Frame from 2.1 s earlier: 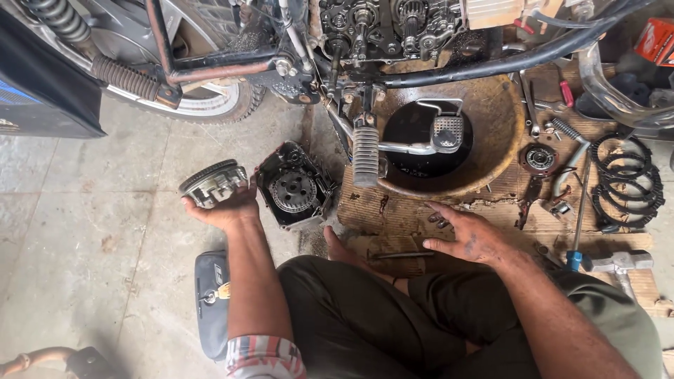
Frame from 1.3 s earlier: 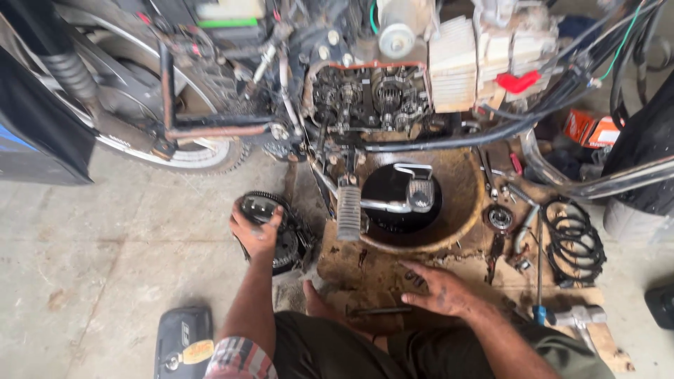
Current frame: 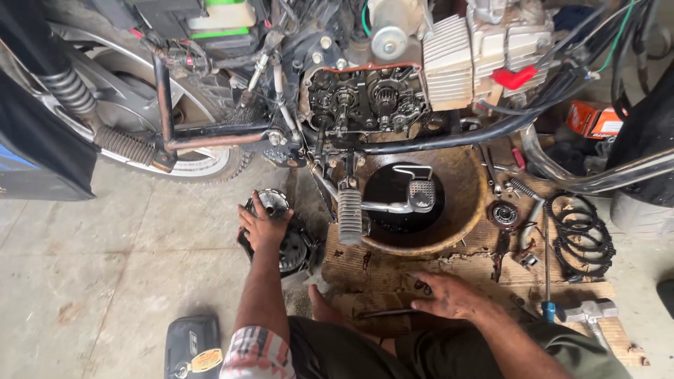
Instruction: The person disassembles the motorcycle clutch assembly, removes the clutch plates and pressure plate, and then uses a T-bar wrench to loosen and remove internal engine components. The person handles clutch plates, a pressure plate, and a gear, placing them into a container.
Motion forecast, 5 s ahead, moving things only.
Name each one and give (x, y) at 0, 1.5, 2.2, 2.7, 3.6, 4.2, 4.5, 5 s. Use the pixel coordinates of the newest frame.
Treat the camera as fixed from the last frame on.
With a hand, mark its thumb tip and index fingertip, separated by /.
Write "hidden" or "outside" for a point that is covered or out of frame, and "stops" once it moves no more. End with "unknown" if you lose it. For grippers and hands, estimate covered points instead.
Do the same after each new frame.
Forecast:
round clutch basket with gear teeth: (271, 204) (267, 231) (251, 222) stops
left hand: (294, 212)/(252, 191) (256, 246)/(261, 231) (341, 101)/(346, 116) (345, 101)/(356, 114) (326, 160)/(334, 158) (354, 112)/(357, 108) (347, 119)/(353, 106) (348, 122)/(351, 106)
right hand: (412, 305)/(412, 272) (413, 301)/(414, 267) (411, 291)/(407, 273) (412, 287)/(409, 269) (366, 114)/(364, 98) (370, 114)/(367, 100) (366, 115)/(365, 100) (362, 114)/(364, 100)

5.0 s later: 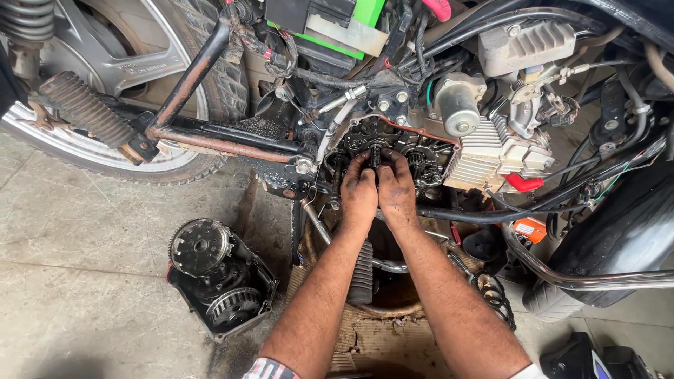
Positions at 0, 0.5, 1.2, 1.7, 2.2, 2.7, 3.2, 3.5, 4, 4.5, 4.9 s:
small metal gear: (417, 162) (417, 162) (417, 162) (417, 162) (417, 162) (417, 162) (417, 162) (417, 162) (417, 162) (419, 155) (425, 180)
thin metal washer: hidden hidden (376, 162) (378, 163) (359, 195) hidden hidden hidden hidden hidden hidden
left hand: (367, 170)/(368, 154) (366, 170)/(369, 153) (367, 169)/(369, 154) (368, 161)/(367, 158) (352, 194)/(347, 191) (212, 250)/(204, 256) (230, 237)/(220, 231) (313, 243)/(312, 234) (335, 230)/(332, 227) (336, 228)/(332, 227) (333, 226)/(329, 224)
right hand: (383, 167)/(383, 153) (382, 166)/(385, 151) (384, 165)/(386, 152) (386, 166)/(391, 157) (364, 196)/(365, 191) (315, 230)/(314, 219) (317, 234)/(314, 223) (320, 233)/(317, 222) (410, 179)/(444, 161) (404, 166)/(436, 158) (408, 184)/(437, 178)

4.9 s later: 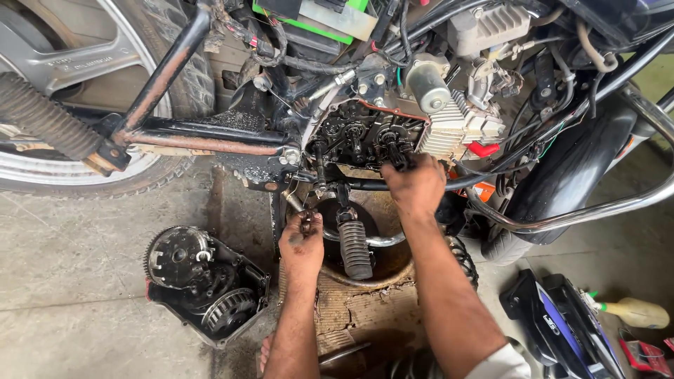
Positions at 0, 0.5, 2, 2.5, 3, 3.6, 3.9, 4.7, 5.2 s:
T-bar wrench with blue handle: hidden hidden outside outside outside (448, 328) (429, 306) (476, 335) outside
small metal gear: (401, 162) (339, 225) hidden hidden (293, 258) hidden hidden hidden hidden
left hand: (317, 217)/(313, 216) (346, 238)/(340, 211) unknown
right hand: (386, 167)/(411, 159) (344, 227)/(345, 228) (463, 352)/(465, 346) outside outside (411, 374)/(417, 341) (400, 364)/(398, 335) outside/(440, 372) outside

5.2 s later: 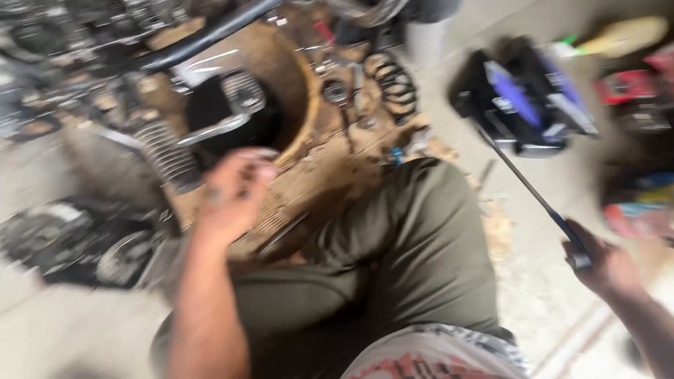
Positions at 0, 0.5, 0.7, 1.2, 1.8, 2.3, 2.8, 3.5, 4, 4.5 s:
T-bar wrench with blue handle: (530, 189) (523, 234) (513, 194) stops
left hand: (267, 170)/(268, 157) (293, 182)/(283, 173) (282, 182)/(273, 172) (242, 148)/(237, 140) (192, 187)/(186, 176) (231, 160)/(219, 153) (234, 158)/(224, 147) stops
right hand: (564, 249)/(568, 221) (508, 302)/(506, 271) (502, 241)/(506, 227) (405, 85)/(394, 86) (361, 74)/(351, 81) (362, 80)/(354, 85) stops

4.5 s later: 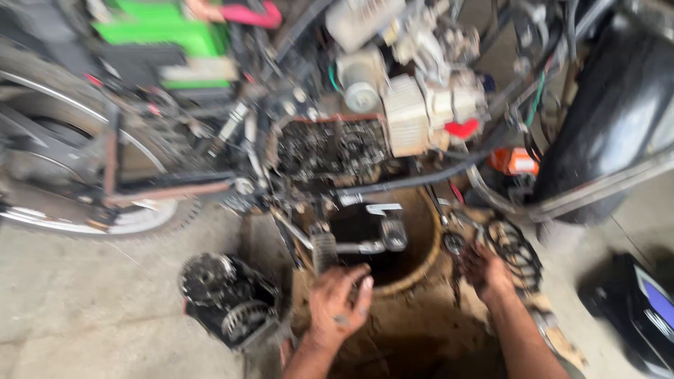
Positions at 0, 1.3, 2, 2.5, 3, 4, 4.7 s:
T-bar wrench with blue handle: outside outside (506, 334) (476, 343) (409, 275) (386, 253) (382, 255)
left hand: (368, 278)/(364, 266) (372, 273)/(369, 262) (402, 290)/(396, 273) (414, 276)/(398, 260) (391, 261)/(374, 214) (382, 255)/(367, 215) (437, 367)/(428, 337)
right hand: (479, 243)/(469, 244) (469, 261)/(463, 267) (608, 338)/(576, 327) unknown

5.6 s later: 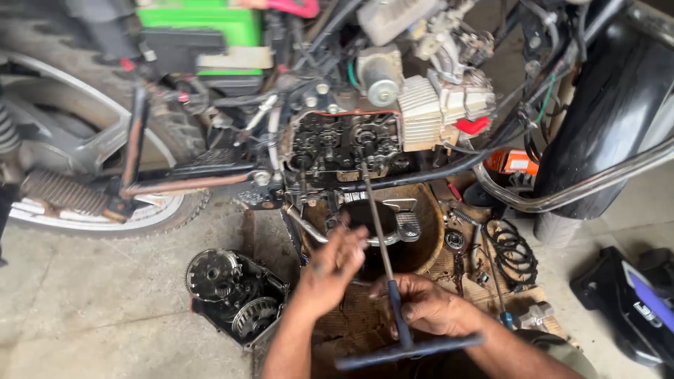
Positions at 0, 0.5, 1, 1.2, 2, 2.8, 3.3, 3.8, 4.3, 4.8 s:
T-bar wrench with blue handle: (385, 263) (355, 279) (368, 279) (363, 278) (377, 282) (392, 267) (402, 262) (385, 271) (403, 265) (391, 264)
left hand: (363, 249)/(345, 212) (343, 194)/(339, 185) (347, 190)/(346, 180) (345, 190)/(344, 178) (365, 191)/(361, 176) (375, 171)/(361, 156) (460, 316)/(444, 266) (348, 349)/(356, 378) (305, 321)/(301, 305) (376, 189)/(366, 178)
right hand: (407, 310)/(376, 294) (372, 335)/(342, 313) (397, 323)/(355, 301) (379, 332)/(354, 314) (401, 339)/(369, 318) (439, 300)/(383, 265) (385, 352)/(376, 327) (386, 330)/(378, 343) (424, 319)/(394, 306) (416, 313)/(395, 302)

